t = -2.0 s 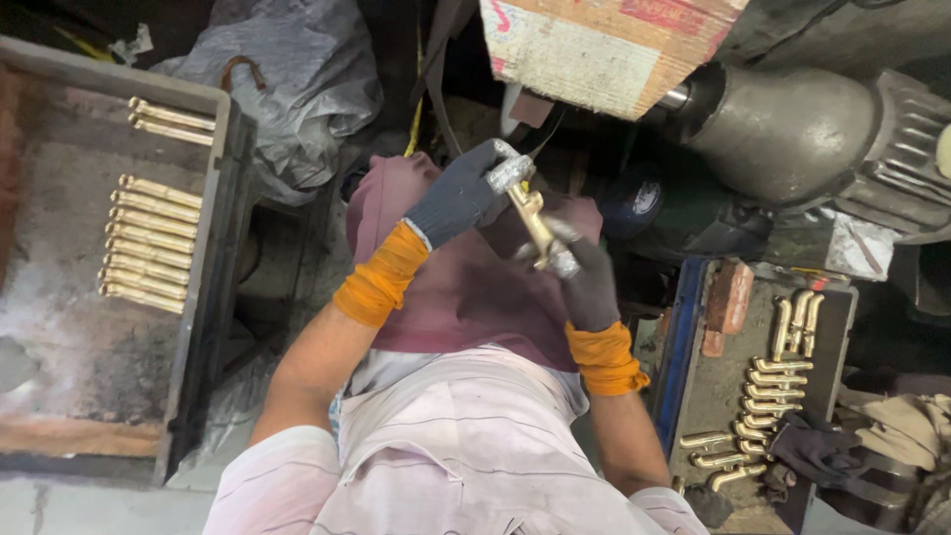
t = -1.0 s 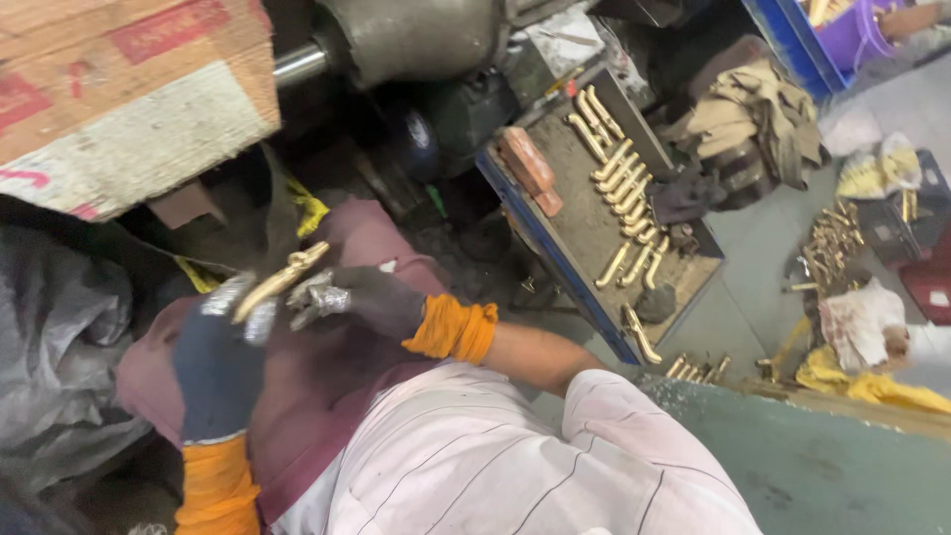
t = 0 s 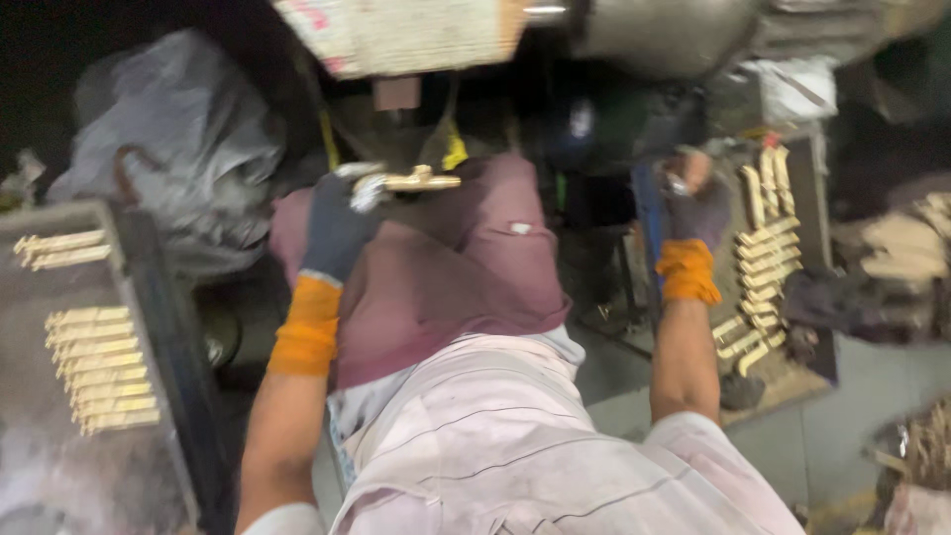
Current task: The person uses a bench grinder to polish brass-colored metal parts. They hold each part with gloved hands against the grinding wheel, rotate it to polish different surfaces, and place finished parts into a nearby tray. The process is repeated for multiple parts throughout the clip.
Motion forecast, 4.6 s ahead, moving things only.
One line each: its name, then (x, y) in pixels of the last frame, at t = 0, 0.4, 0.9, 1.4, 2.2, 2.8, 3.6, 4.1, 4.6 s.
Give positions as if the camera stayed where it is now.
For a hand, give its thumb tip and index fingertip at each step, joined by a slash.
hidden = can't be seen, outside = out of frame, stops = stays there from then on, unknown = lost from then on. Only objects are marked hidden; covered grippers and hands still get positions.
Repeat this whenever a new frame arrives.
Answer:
brass lever handle: (407, 183) (413, 165) (387, 147) (405, 158) (409, 174) (421, 185) (415, 136) stops
reddish-brown polishing compound bar: (689, 171) (566, 196) (424, 173) (460, 158) (685, 180) (703, 229) stops
left hand: (378, 184)/(376, 166) (386, 157)/(385, 153) (379, 138)/(372, 144) (378, 149)/(377, 145) (379, 168)/(377, 159) (383, 172)/(393, 163) (407, 147)/(393, 127) (382, 123)/(384, 133) (398, 159)/(392, 139)
right hand: (670, 178)/(703, 177) (577, 191)/(574, 165) (422, 169)/(424, 162) (461, 162)/(476, 128) (668, 187)/(701, 174) (476, 215)/(473, 184) (458, 136)/(443, 122) (451, 138)/(443, 131) (457, 154)/(446, 143)

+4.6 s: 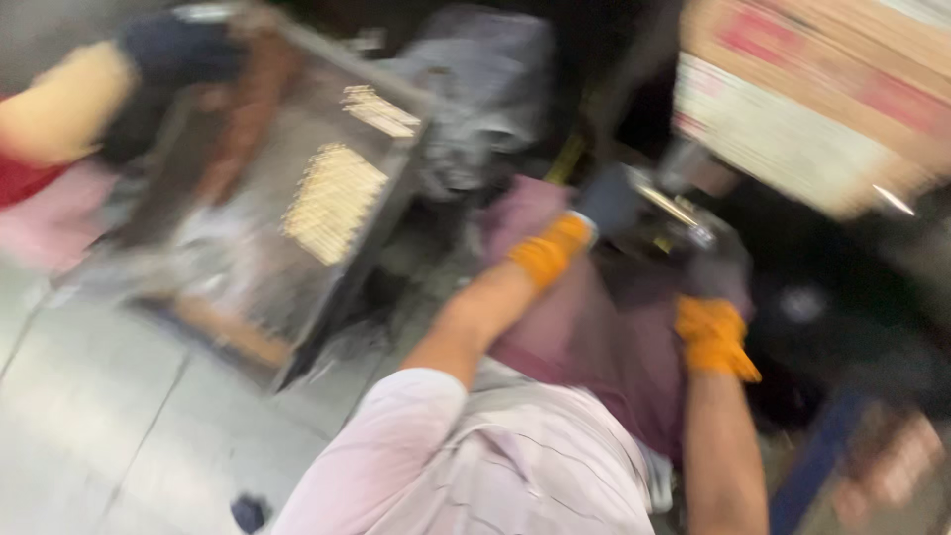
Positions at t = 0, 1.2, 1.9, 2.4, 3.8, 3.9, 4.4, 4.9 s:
brass lever handle: (667, 205) (662, 202) (650, 202) (645, 220) (654, 225) (657, 224) (679, 240) (665, 221)
left hand: (637, 206)/(645, 189) (653, 171)/(640, 182) (624, 186)/(622, 187) (652, 180)/(651, 176) (669, 177)/(658, 174) (665, 174)/(654, 170) (673, 226)/(676, 209) (664, 179)/(647, 183)
right hand: (698, 235)/(692, 221) (686, 217)/(674, 215) (671, 232)/(671, 219) (646, 258)/(638, 244) (646, 256)/(646, 251) (658, 252)/(661, 244) (631, 217)/(626, 214) (668, 233)/(662, 230)

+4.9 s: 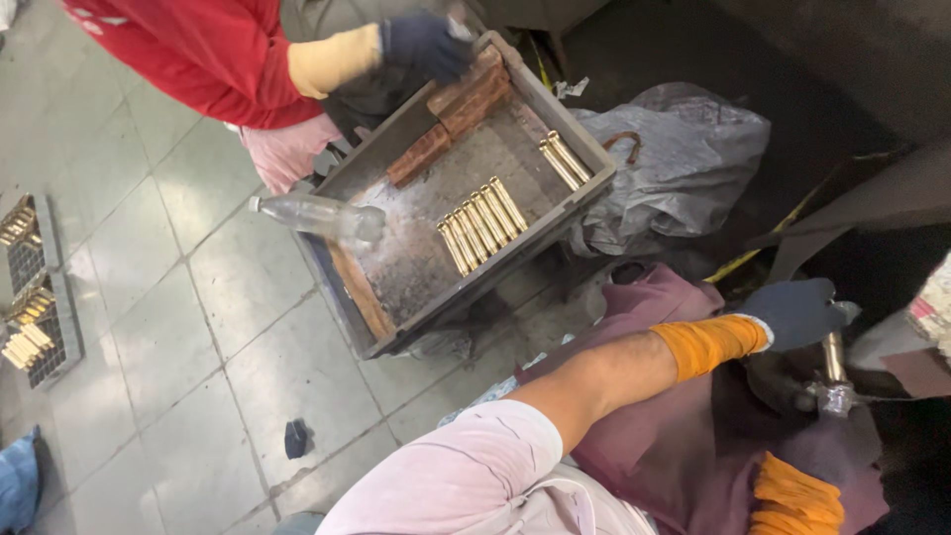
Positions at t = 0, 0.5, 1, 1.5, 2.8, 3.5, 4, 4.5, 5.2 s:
brass lever handle: (832, 357) (831, 342) (836, 338) (845, 403) (822, 359) (845, 355) (837, 348) (824, 346) (841, 353)
left hand: (852, 314)/(825, 309) (854, 301)/(833, 293) (853, 295)/(825, 287) (790, 364)/(809, 354) (813, 385)/(807, 389) (803, 326)/(813, 320) (833, 303)/(810, 314) (829, 316)/(808, 323) (842, 337)/(851, 326)
right hand: (830, 371)/(823, 365) (832, 383)/(828, 374) (846, 384)/(843, 376) (892, 456)/(901, 429) (883, 359)/(876, 354) (884, 397)/(895, 381) (871, 383)/(882, 371) (850, 371)/(847, 363) (847, 377)/(837, 365)

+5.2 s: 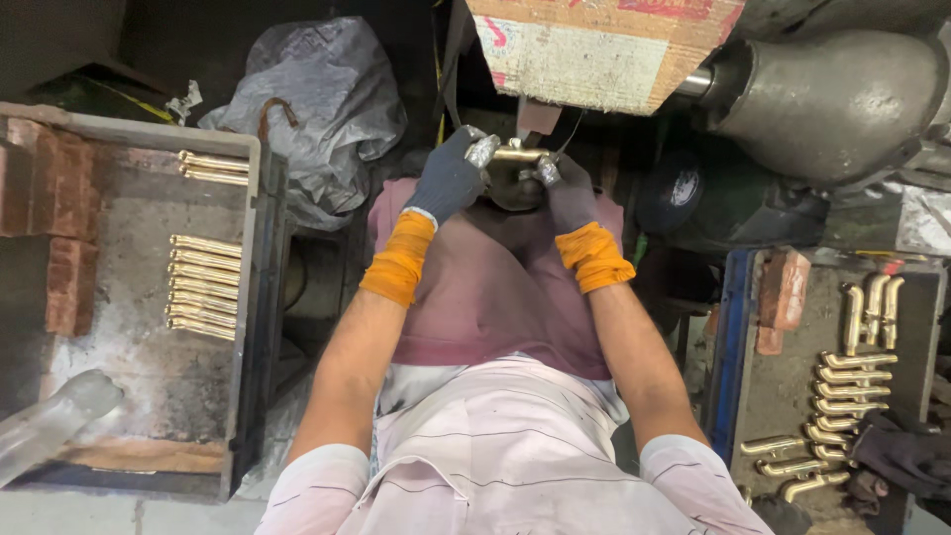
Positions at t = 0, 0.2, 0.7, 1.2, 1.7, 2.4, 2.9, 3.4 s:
left hand: (497, 148)/(496, 135) (500, 145)/(490, 146) (494, 166)/(489, 146) (496, 149)/(495, 142) (498, 154)/(488, 150) (518, 148)/(501, 150) (511, 151)/(499, 148) (503, 162)/(498, 140)

